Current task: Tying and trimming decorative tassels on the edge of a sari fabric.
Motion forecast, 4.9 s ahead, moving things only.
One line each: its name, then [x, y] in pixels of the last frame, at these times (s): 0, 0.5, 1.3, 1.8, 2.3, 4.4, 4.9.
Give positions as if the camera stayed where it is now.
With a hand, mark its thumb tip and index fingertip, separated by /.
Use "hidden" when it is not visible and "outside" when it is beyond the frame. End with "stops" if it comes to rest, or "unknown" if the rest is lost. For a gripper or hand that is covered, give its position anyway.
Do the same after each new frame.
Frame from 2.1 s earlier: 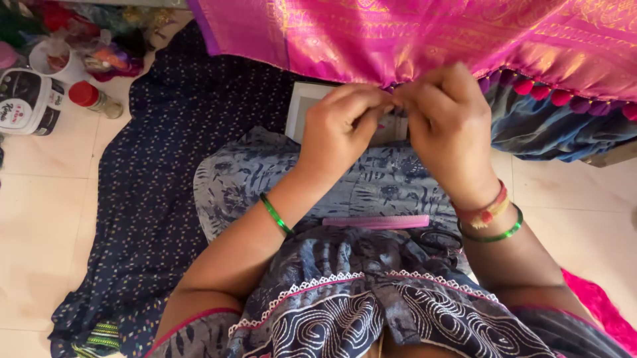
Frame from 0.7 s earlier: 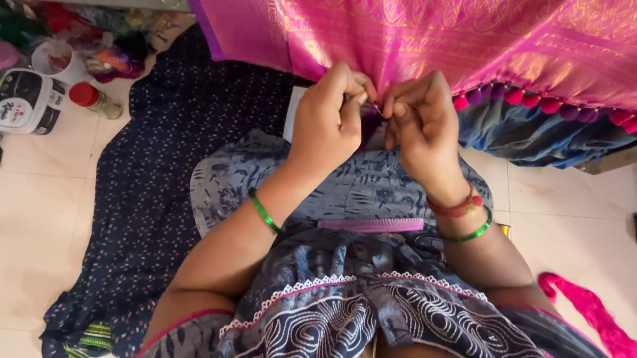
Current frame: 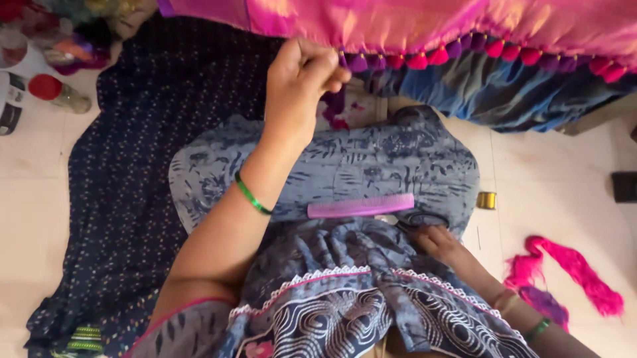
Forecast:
black-handled scissors: [410, 221] [443, 226] [410, 136] [446, 103] [409, 80] hidden hidden
purple thread bundle with needle: [334, 99] [333, 96] [317, 108] hidden hidden hidden [585, 141]
pink and gold sari: [408, 22] [408, 16] [387, 3] outside outside hidden outside
left hand: [333, 56]/[329, 61] [336, 65]/[329, 61] [323, 64]/[316, 68] [347, 61]/[356, 62] [349, 69]/[359, 65] unknown
right hand: [421, 263]/[411, 237] [469, 241]/[468, 233] [430, 188]/[443, 186] [459, 164]/[495, 143] [428, 136]/[461, 100] unknown

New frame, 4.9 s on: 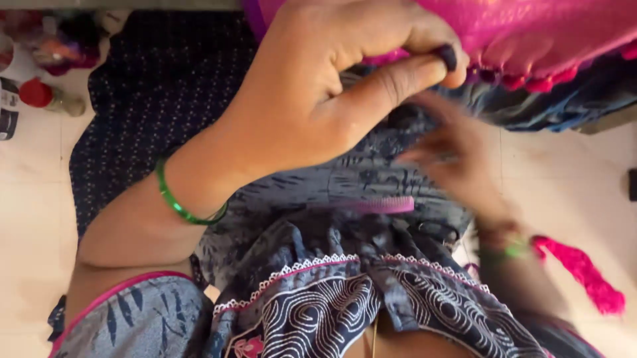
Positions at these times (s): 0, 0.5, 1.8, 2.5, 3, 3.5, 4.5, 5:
pink plastic comb: [376, 206] [376, 206] [376, 206] [376, 206] [376, 206] [376, 206] [354, 216] [636, 192]
purple thread bundle with needle: [446, 58] [360, 129] hidden [448, 203] stops
pink thread bundle with needle: hidden hidden [543, 295] [529, 292] [504, 241] [520, 158] [495, 142] [486, 137]
left hand: [419, 69]/[433, 65] [317, 125]/[316, 95] [432, 102]/[434, 109] [321, 139]/[327, 138] [458, 212]/[471, 197] [390, 180]/[385, 177] unknown
right hand: [409, 172]/[423, 95] [422, 139]/[421, 132] [484, 234]/[484, 227] [492, 291]/[494, 293] [568, 239]/[567, 241] [548, 133]/[541, 129] [394, 214]/[394, 209] outside

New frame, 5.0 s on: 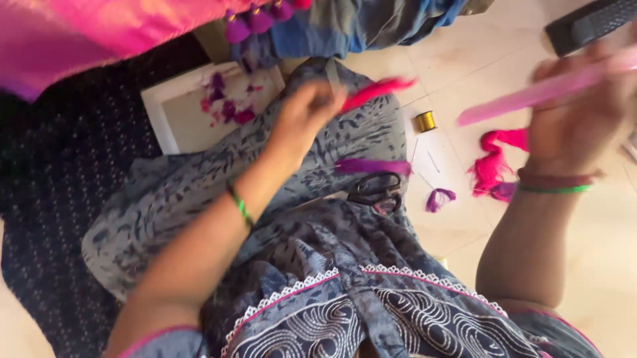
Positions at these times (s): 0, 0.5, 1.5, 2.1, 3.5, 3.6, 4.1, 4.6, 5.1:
pink plastic comb: [547, 89] [444, 85] [377, 98] [384, 100] [407, 99] [397, 95] [349, 145] [256, 255] [256, 255]
pink thread bundle with needle: [376, 92] [347, 131] [333, 142] [329, 137] [320, 143] [322, 144] [313, 146] [263, 161] [407, 92]
left hand: [342, 101]/[339, 97] [305, 173]/[304, 176] [282, 180]/[280, 183] [273, 178]/[272, 180] [266, 187]/[264, 189] [264, 187]/[263, 190] [257, 188]/[256, 189] [255, 177]/[246, 174] [305, 171]/[301, 169]
right hand: [567, 86]/[555, 79] [424, 109]/[432, 101] [396, 121]/[399, 105] [406, 130]/[401, 117] [416, 124]/[417, 117] [416, 128]/[415, 120] [396, 149]/[391, 141] [314, 188]/[292, 160] [525, 13]/[493, 7]

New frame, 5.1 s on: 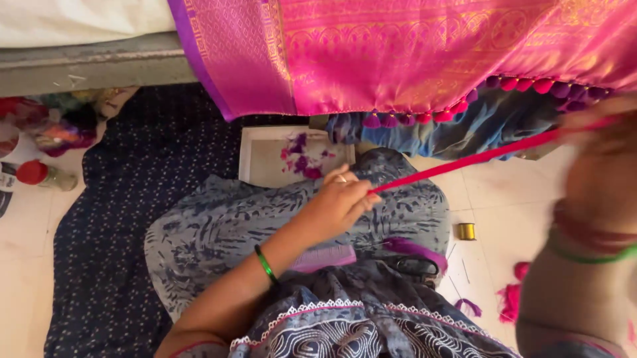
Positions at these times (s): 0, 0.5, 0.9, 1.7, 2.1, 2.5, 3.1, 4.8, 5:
pink thread bundle with needle: [483, 157] [392, 192] [376, 193] [335, 196] [360, 153] [360, 156] [361, 147] [495, 177] [386, 184]
pink and gold sari: [388, 52] [370, 70] [369, 75] [367, 70] [376, 74] [380, 71] [380, 71] [373, 82] [367, 77]
left hand: [372, 204]/[368, 202] [353, 137]/[361, 139] [356, 153]/[363, 148] [367, 146]/[378, 142] [360, 128]/[376, 136] [359, 128]/[376, 138] [359, 129]/[374, 138] [359, 143]/[364, 130] [365, 131]/[366, 122]
right hand: [578, 124]/[557, 116] [382, 163]/[380, 162] [381, 158]/[373, 157] [399, 144]/[405, 136] [380, 131]/[385, 132] [400, 105]/[411, 107] [405, 104]/[410, 108] [630, 290]/[624, 286] [433, 266]/[425, 264]

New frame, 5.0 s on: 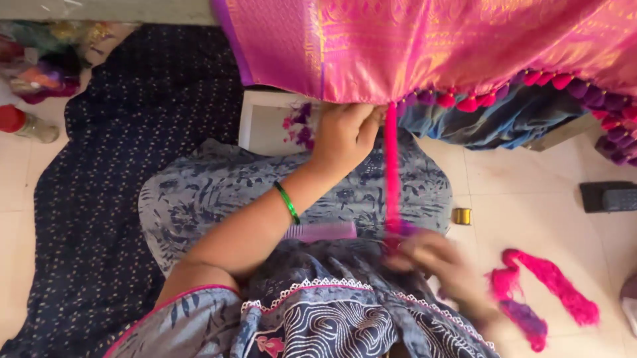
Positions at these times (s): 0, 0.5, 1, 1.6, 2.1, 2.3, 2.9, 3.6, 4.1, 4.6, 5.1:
pink thread bundle with needle: [391, 169] [361, 138] [365, 133] [372, 140] [385, 142] [388, 137] [396, 120] [390, 106] [391, 106] [389, 111] [387, 115]
pink and gold sari: [408, 48] [407, 34] [407, 34] [426, 21] [450, 7] [455, 9] [440, 26] [418, 36] [418, 37] [422, 45] [416, 44]
thin gold thread strand: hidden hidden hidden hidden outside outside [528, 60] [418, 133] hidden hidden hidden
left hand: [388, 110]/[391, 100] [369, 105]/[378, 110] [376, 98]/[375, 106] [380, 107]/[382, 118] [388, 115]/[386, 110] [390, 113]/[383, 113] [392, 105]/[399, 110] [380, 92]/[387, 96] [381, 89]/[389, 91] [389, 110]/[396, 119] [386, 100]/[394, 107]
right hand: [430, 254]/[421, 252] [391, 84]/[377, 92] [383, 110]/[376, 103] [388, 113]/[372, 121] outside/[620, 76] outside [412, 150]/[411, 146] [442, 139]/[437, 141] [568, 138]/[552, 141] [396, 155]/[387, 111] [431, 159]/[432, 141]

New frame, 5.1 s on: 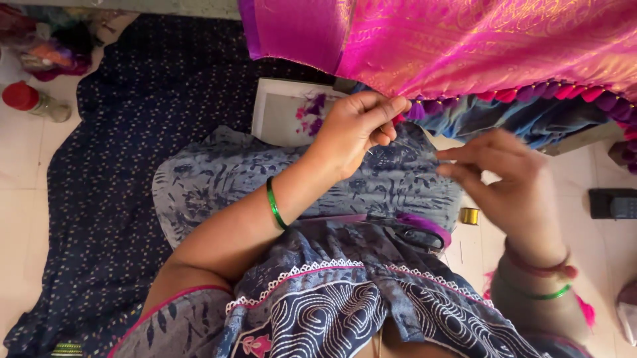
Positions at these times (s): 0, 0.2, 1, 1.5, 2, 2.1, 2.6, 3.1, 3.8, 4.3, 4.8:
pink thread bundle with needle: [398, 118] [400, 130] [397, 99] [375, 122] [377, 133] [375, 137] [381, 121] [372, 135] [365, 140] [389, 117] [400, 126]
pink and gold sari: [433, 46] [436, 47] [443, 32] [454, 37] [441, 45] [440, 46] [440, 45] [444, 45] [439, 42] [432, 43] [434, 44]
thin gold thread strand: hidden hidden [403, 114] [435, 137] [390, 125] [387, 127] [432, 132] [480, 137] [427, 139] hidden hidden
left hand: [398, 103]/[406, 110] [409, 115]/[405, 124] [394, 85]/[403, 85] [393, 79]/[395, 89] [398, 93]/[396, 101] [401, 95]/[398, 104] [388, 85]/[395, 91] [401, 90]/[398, 98] [394, 87]/[386, 104] [398, 100]/[395, 112] [401, 107]/[408, 113]
right hand: [443, 167]/[445, 148] [450, 111]/[451, 103] [415, 119]/[419, 123] [445, 130]/[442, 132] [409, 132]/[409, 138] [399, 135]/[401, 142] [436, 140]/[438, 129] [480, 131]/[479, 123] [420, 177]/[421, 167] [511, 164]/[512, 148] [403, 168]/[399, 119]

